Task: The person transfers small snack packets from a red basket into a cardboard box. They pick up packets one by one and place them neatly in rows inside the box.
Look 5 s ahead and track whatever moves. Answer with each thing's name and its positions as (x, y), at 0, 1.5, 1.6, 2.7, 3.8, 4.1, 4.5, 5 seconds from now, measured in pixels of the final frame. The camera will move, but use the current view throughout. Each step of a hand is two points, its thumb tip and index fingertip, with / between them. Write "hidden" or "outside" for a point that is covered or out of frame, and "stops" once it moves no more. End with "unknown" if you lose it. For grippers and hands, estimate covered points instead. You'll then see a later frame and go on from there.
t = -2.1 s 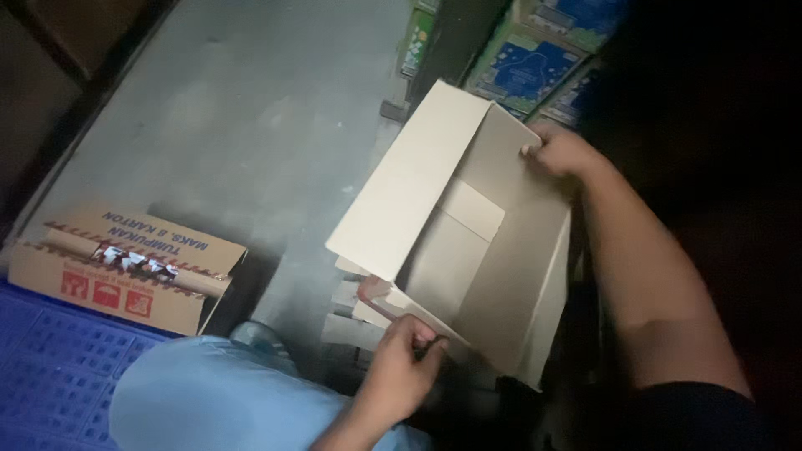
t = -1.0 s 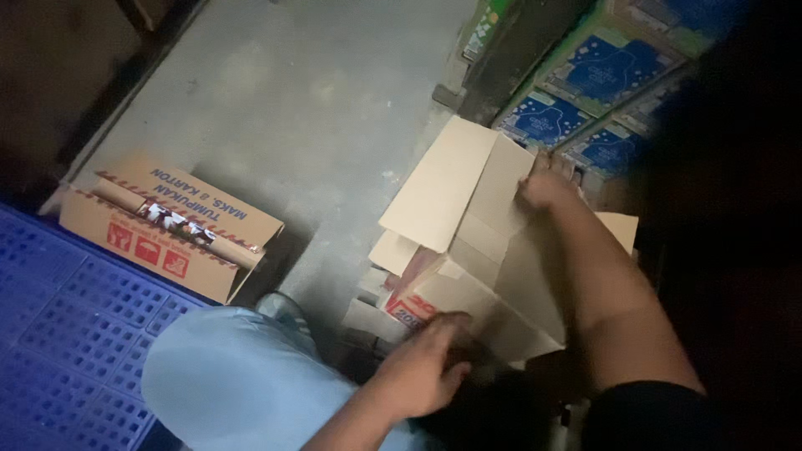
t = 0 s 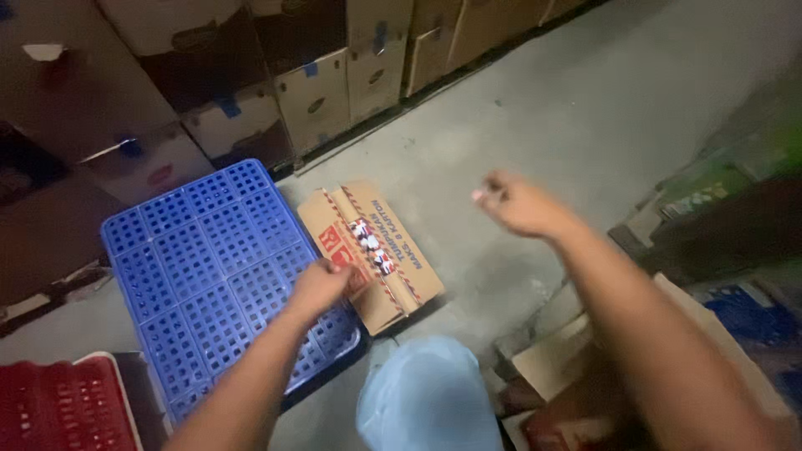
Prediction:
cardboard box of noodle packets: (371, 254) (384, 208) (370, 198) (173, 364) (178, 374) (156, 384) (167, 380) (181, 374)
left hand: (354, 274)/(342, 283) (354, 235)/(350, 239) (330, 254)/(331, 249) (282, 431)/(278, 422) (272, 394)/(291, 382) (228, 415)/(231, 373) (76, 449)/(83, 431) (69, 432)/(38, 440)
right hand: (479, 203)/(487, 188) (455, 177)/(463, 178) (438, 150)/(459, 158) (173, 266)/(191, 261) (272, 345)/(290, 286) (275, 343)/(286, 282) (363, 268)/(346, 229) (299, 303)/(314, 271)

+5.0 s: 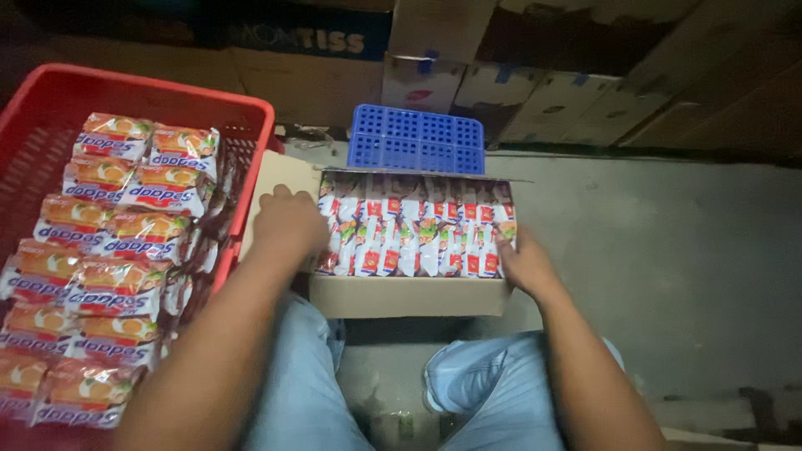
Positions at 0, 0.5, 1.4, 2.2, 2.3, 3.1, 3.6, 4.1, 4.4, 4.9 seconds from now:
orange and white noodle packet: hidden hidden hidden hidden hidden hidden (507, 202) (482, 208) (465, 200) (456, 179)
left hand: (324, 219)/(300, 211) (337, 226)/(316, 209) (339, 173)/(320, 148) (336, 175)/(352, 175) (334, 175)/(350, 182) (352, 147)/(352, 146) (389, 163)/(403, 165) (451, 224)/(466, 191) (445, 211)/(453, 181) (441, 197)/(436, 171)
right hand: (498, 245)/(512, 232) (516, 233)/(514, 239) (505, 200)/(509, 178) (508, 191)/(490, 192) (507, 188)/(493, 192) (537, 177)/(529, 179) (516, 211)/(518, 216) (518, 203)/(541, 189) (500, 188)/(507, 182) (462, 209)/(475, 183)

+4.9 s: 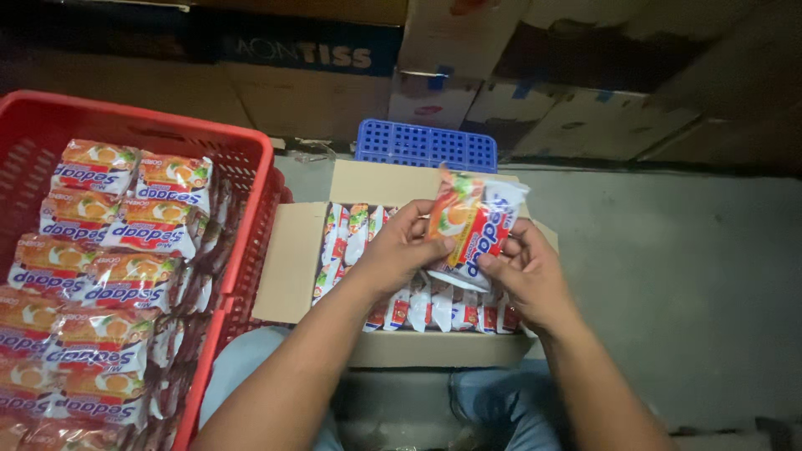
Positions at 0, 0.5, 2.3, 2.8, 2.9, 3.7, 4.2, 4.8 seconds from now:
orange and white noodle packet: (474, 229) (498, 211) (273, 238) (275, 223) (268, 226) hidden hidden hidden
orange and white noodle packet: hidden hidden hidden hidden hidden (511, 236) (538, 229) (441, 187)
left hand: (458, 254)/(451, 218) (453, 234)/(449, 204) (281, 248)/(281, 258) (276, 225)/(281, 238) (273, 232)/(283, 246) (326, 193)/(332, 181) (426, 227)/(430, 213) (418, 214)/(418, 200)
right hand: (480, 265)/(495, 231) (495, 259)/(499, 211) unknown

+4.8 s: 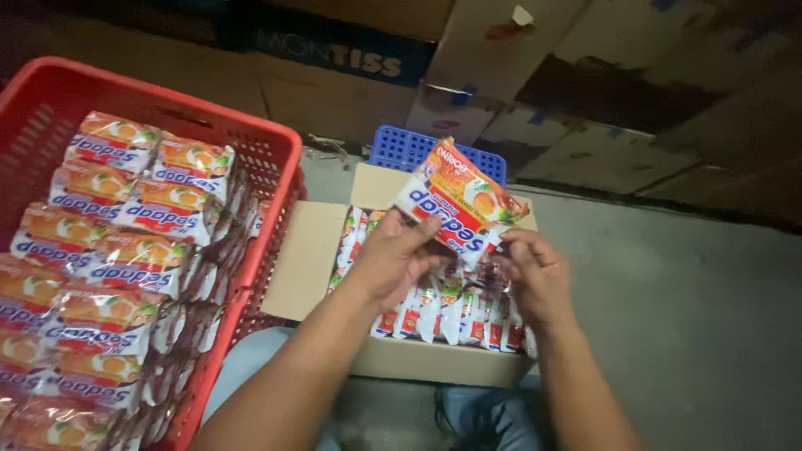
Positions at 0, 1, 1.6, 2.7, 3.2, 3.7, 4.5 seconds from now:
orange and white noodle packet: (459, 204) (246, 292) (271, 258) hidden hidden hidden hidden
orange and white noodle packet: hidden hidden hidden hidden (510, 261) (552, 246) (270, 169)
left hand: (439, 229)/(436, 214) (254, 302)/(261, 325) (271, 267)/(268, 285) (308, 169)/(311, 156) (452, 287)/(451, 266) (456, 273)/(460, 250) (291, 212)/(256, 178)
right hand: (514, 246)/(506, 250) (526, 261)/(546, 249) (539, 262)/(556, 248) (521, 253)/(531, 241) (505, 270)/(518, 277) (582, 257)/(589, 265) (529, 250)/(550, 246)

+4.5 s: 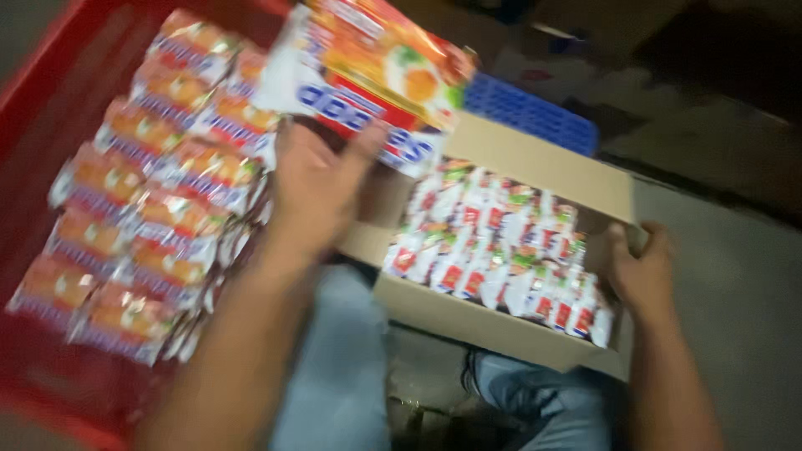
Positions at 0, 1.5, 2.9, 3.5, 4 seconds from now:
orange and white noodle packet: (370, 80) (304, 223) hidden hidden hidden
orange and white noodle packet: hidden hidden (571, 231) (660, 208) (510, 136)
left hand: (385, 134)/(350, 91) (323, 240)/(320, 250) (515, 220)/(526, 211) (568, 243)/(550, 222) (505, 175)/(492, 156)
right hand: (617, 232)/(640, 232) (619, 242)/(637, 249) (571, 247)/(576, 251) (709, 239)/(712, 248) (627, 219)/(629, 209)

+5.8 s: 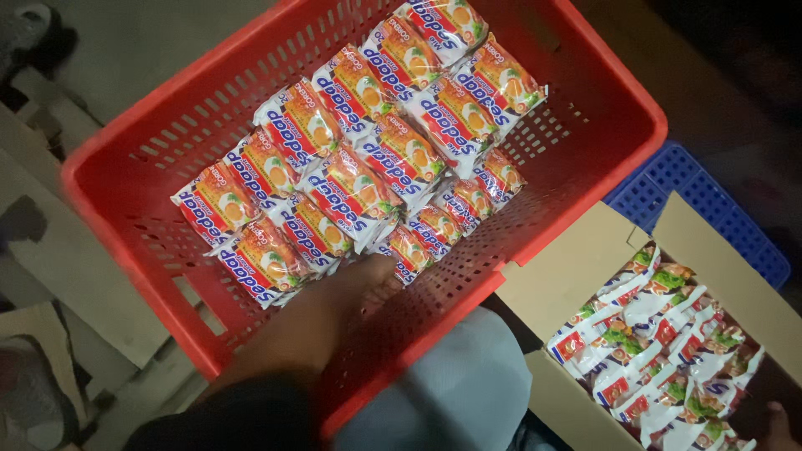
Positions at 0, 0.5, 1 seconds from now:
left hand: (395, 259)/(394, 283) (410, 282)/(389, 287) (727, 391)/(727, 379)

